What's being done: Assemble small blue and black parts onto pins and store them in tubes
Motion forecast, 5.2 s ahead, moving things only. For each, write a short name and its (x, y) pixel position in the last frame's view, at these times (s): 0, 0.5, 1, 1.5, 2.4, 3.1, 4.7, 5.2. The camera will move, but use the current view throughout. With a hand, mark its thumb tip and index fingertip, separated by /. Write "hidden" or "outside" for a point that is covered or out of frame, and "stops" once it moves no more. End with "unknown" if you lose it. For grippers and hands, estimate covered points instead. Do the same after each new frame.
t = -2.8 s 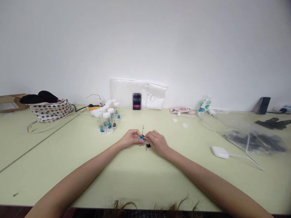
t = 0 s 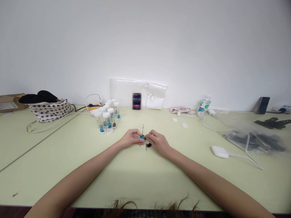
left hand: (143, 141)/(141, 137) (143, 141)/(142, 137) (143, 141)/(141, 137) (143, 141)/(141, 137) (143, 141)/(143, 138) (144, 141)/(142, 138) (140, 131)/(138, 132) (140, 131)/(138, 132)
right hand: (149, 138)/(146, 138) (149, 138)/(146, 138) (149, 138)/(147, 139) (147, 137)/(149, 140) (147, 139)/(149, 144) (147, 139)/(148, 144) unknown

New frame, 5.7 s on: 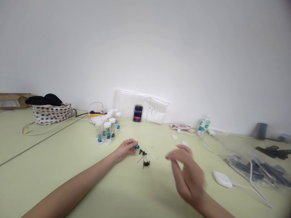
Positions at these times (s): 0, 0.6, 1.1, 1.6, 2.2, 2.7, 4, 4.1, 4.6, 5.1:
small blue part on a metal pin: (137, 147) (138, 149) (139, 149) (140, 148) (141, 149) (141, 149) (141, 149) stops
left hand: (137, 143)/(137, 145) (138, 146)/(140, 147) (138, 147)/(140, 146) (138, 146)/(138, 146) (139, 147)/(139, 146) (138, 147)/(138, 146) (139, 150)/(140, 147) stops
right hand: (174, 184)/(169, 177) (143, 155)/(144, 155) (146, 151)/(146, 152) (146, 150)/(146, 151) stops

